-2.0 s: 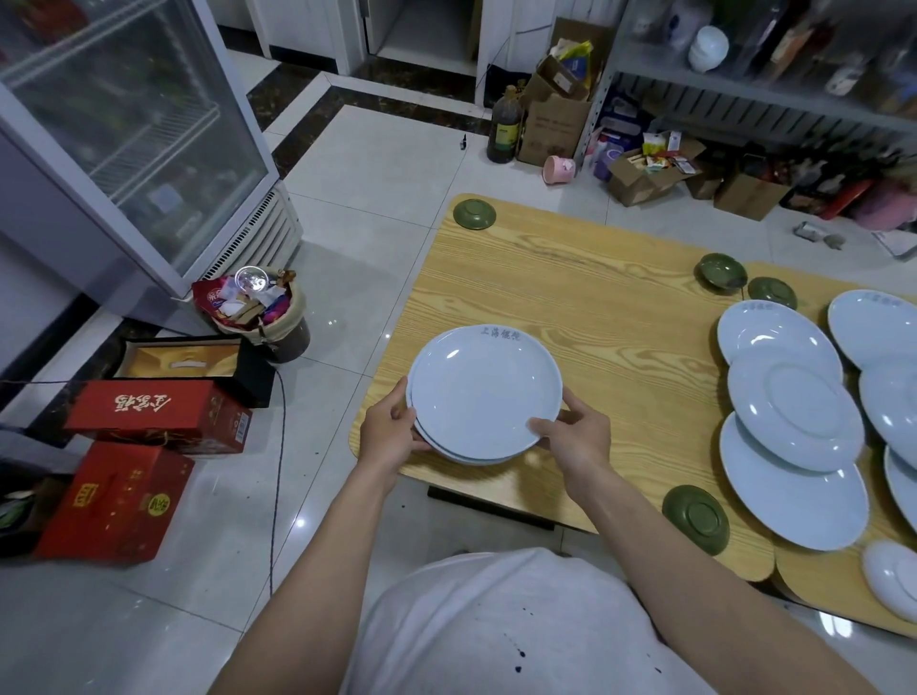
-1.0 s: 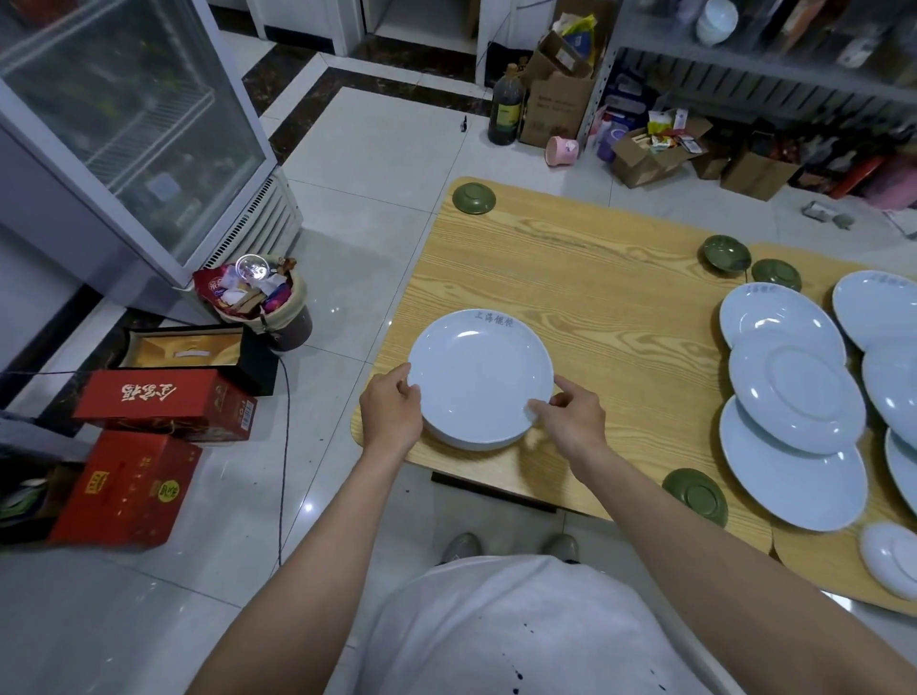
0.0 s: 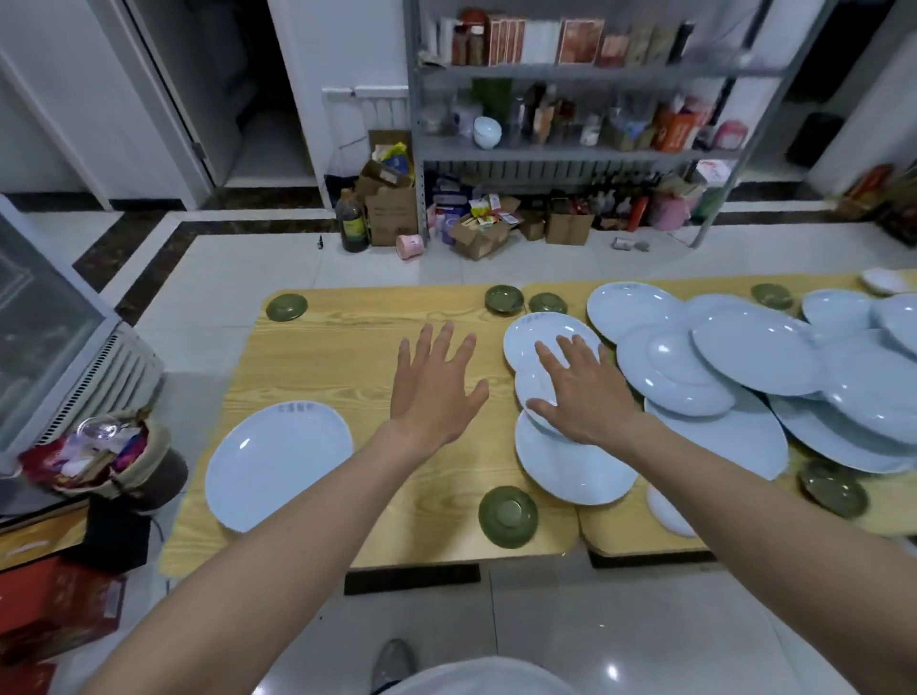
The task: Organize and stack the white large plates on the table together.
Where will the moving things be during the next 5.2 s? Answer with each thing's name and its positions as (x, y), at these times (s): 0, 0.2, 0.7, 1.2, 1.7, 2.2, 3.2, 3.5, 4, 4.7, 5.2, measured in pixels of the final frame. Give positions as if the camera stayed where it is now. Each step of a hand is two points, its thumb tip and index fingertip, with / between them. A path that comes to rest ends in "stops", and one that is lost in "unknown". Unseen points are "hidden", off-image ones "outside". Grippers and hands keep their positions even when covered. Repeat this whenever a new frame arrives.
large white plate: (552, 394) (552, 394) (552, 394) (552, 394) (573, 386) (574, 389) (599, 279) (605, 297) (601, 313) (616, 301) (604, 309)
left hand: (485, 377)/(469, 329) (540, 376)/(520, 328) (573, 369)/(558, 328) (563, 367)/(548, 333) (549, 384)/(525, 372) (551, 382)/(540, 367) (536, 271)/(543, 280) (543, 294)/(553, 290) (545, 312)/(550, 293) (529, 357)/(511, 333) (523, 375)/(511, 345)
right hand: (527, 392)/(542, 335) (574, 388)/(587, 330) (604, 370)/(617, 321) (598, 372)/(612, 334) (596, 381)/(611, 374) (596, 391)/(620, 380) (661, 257)/(646, 285) (654, 301)/(668, 284) (643, 338)/(647, 313) (643, 332)/(662, 316) (632, 336)/(649, 322)

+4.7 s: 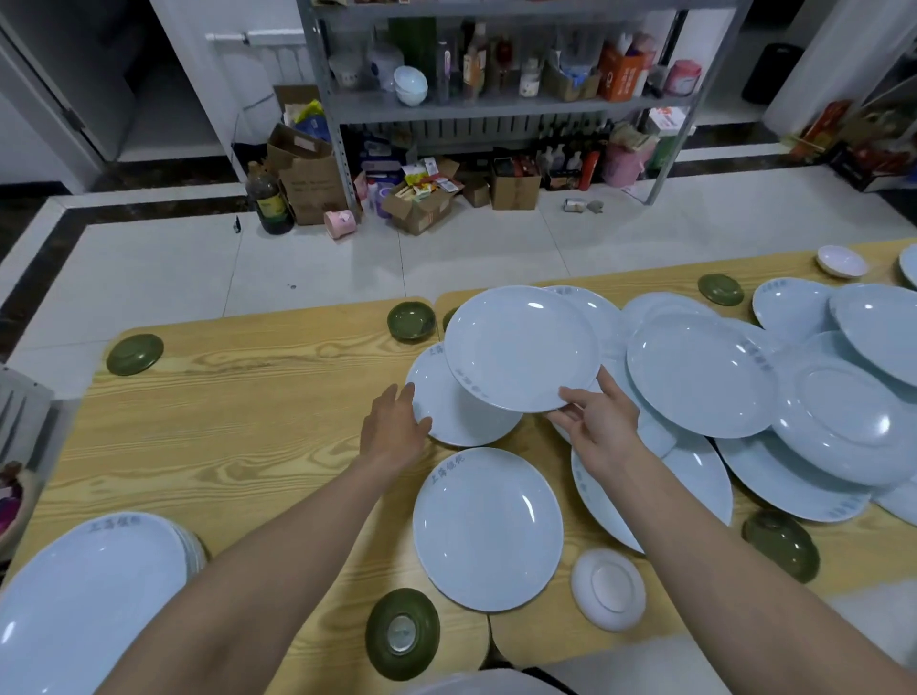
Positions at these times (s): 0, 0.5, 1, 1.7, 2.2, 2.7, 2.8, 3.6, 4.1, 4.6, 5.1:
large white plate: (521, 348) (513, 351) (493, 333) (352, 372) (144, 469) (81, 527) (76, 533) (104, 583) (101, 598) (98, 603) (97, 604)
large white plate: (461, 396) (461, 396) (425, 379) (286, 425) (68, 546) (21, 621) (20, 626) (54, 647) (75, 634) (67, 637) hidden
left hand: (427, 416)/(406, 381) (427, 430)/(414, 388) (405, 425)/(365, 388) (280, 492)/(215, 463) (55, 622)/outside outside outside outside outside outside outside
right hand: (554, 393)/(581, 360) (544, 390)/(570, 361) (529, 374)/(551, 338) (410, 418)/(428, 360) (184, 536)/(236, 458) (93, 608)/(173, 515) (92, 612)/(170, 519) (118, 648)/(182, 556) (140, 644)/(150, 565) (143, 645)/(125, 599) (146, 629)/(176, 583)

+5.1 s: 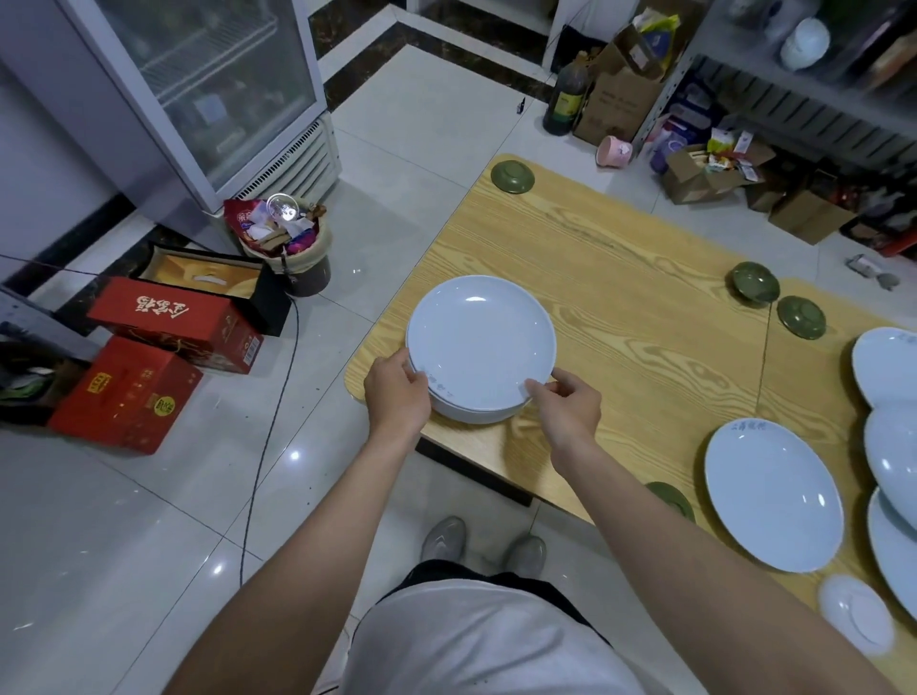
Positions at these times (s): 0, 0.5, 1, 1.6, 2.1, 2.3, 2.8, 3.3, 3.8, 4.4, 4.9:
large white plate: (774, 494) (774, 494) (774, 494) (774, 494) (766, 491) (779, 487) (830, 472) (741, 420) (563, 350) (509, 342) (487, 343)
left hand: (413, 374)/(429, 363) (630, 402)/(620, 348) (854, 511)/(837, 439) (823, 487)/(809, 426) (791, 479)/(774, 425) (798, 475)/(780, 419) (851, 498)/(835, 431) (750, 443)/(737, 382) (549, 359)/(539, 307) (497, 340)/(485, 294) (494, 349)/(482, 301)
right hand: (527, 382)/(544, 365) (679, 425)/(703, 375) (895, 535)/outside (836, 529)/(849, 504) (798, 544)/(815, 534) (818, 542)/(836, 521) (875, 532)/(905, 502) (781, 474)/(812, 441) (597, 392)/(631, 365) (546, 374)/(570, 355) (529, 381)/(546, 363)

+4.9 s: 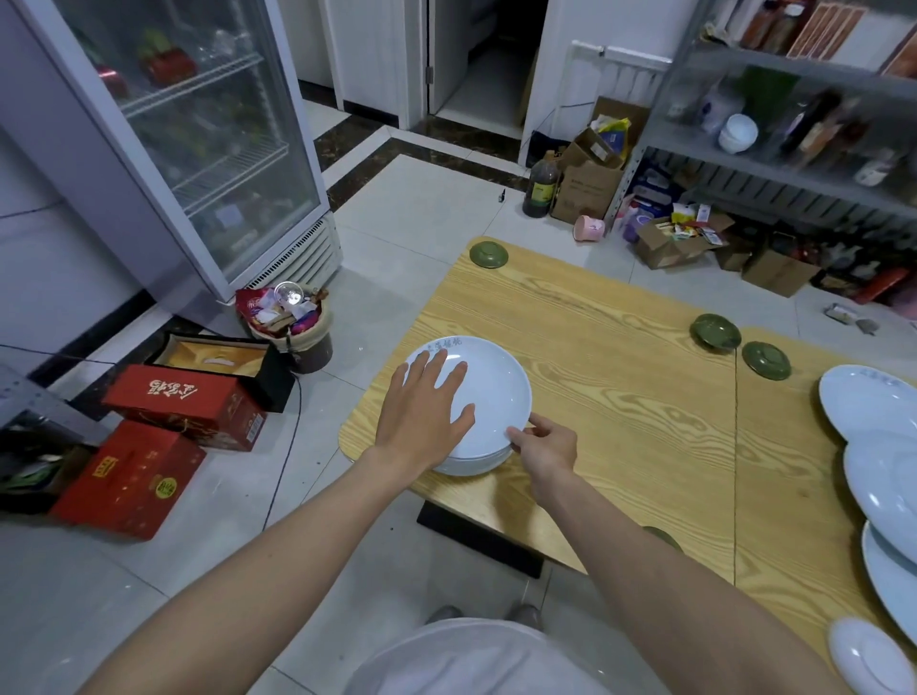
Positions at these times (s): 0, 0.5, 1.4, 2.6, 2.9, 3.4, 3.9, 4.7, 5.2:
left hand: (469, 400)/(457, 359) (492, 409)/(485, 366) outside outside outside outside outside outside outside
right hand: (508, 431)/(523, 414) (515, 427)/(532, 418) outside outside outside outside outside outside outside

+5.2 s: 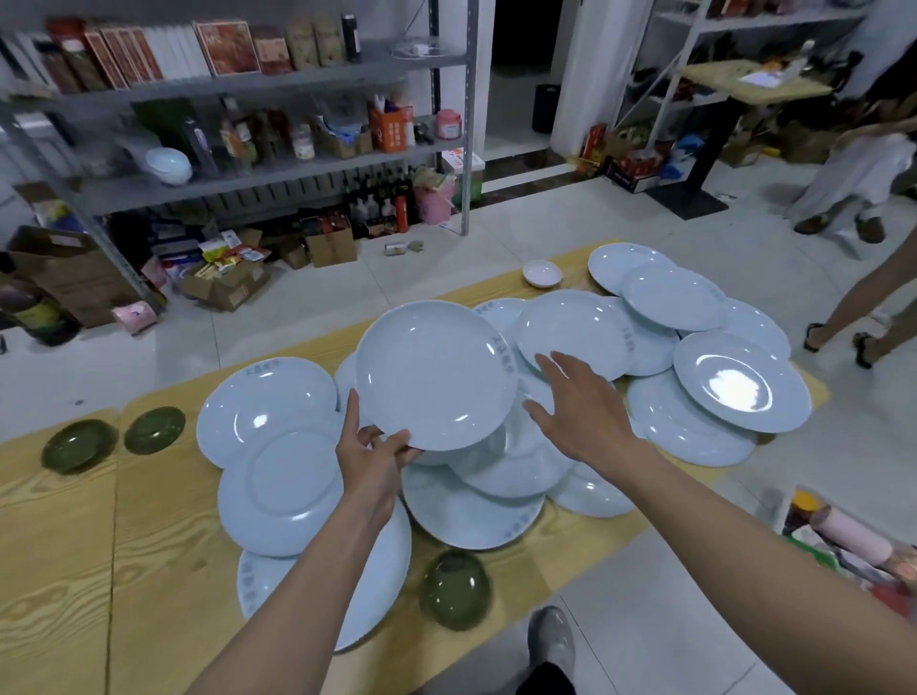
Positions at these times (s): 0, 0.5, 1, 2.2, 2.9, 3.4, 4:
large white plate: (436, 374) (467, 358) (468, 358) (387, 376) (211, 530) outside outside
large white plate: (575, 335) (575, 335) (579, 338) (532, 335) (337, 527) (126, 637) (10, 641)
left hand: (411, 435)/(355, 393) (485, 404)/(421, 380) (493, 392)/(431, 373) (437, 424)/(363, 412) outside outside outside
right hand: (527, 393)/(542, 348) (599, 357)/(601, 325) (613, 361)/(631, 342) (584, 360)/(599, 327) (398, 587)/(424, 506) outside/(211, 594) (24, 679)/(85, 590)

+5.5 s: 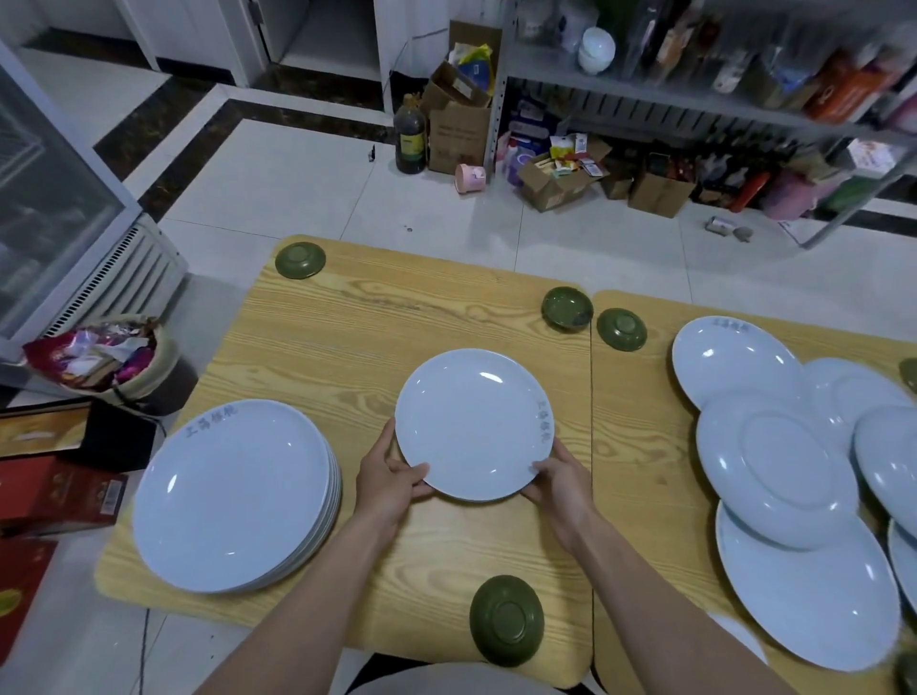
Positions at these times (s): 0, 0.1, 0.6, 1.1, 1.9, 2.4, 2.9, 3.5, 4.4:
large white plate: (474, 424) (476, 424) (480, 423) (473, 419) (465, 391) stops
left hand: (429, 472)/(396, 419) (430, 471)/(397, 418) (424, 470)/(394, 416) (442, 444)/(438, 420) outside outside outside outside outside
right hand: (533, 475)/(532, 430) (532, 476)/(533, 430) (528, 473)/(526, 425) (552, 486)/(554, 464) outside outside outside outside outside

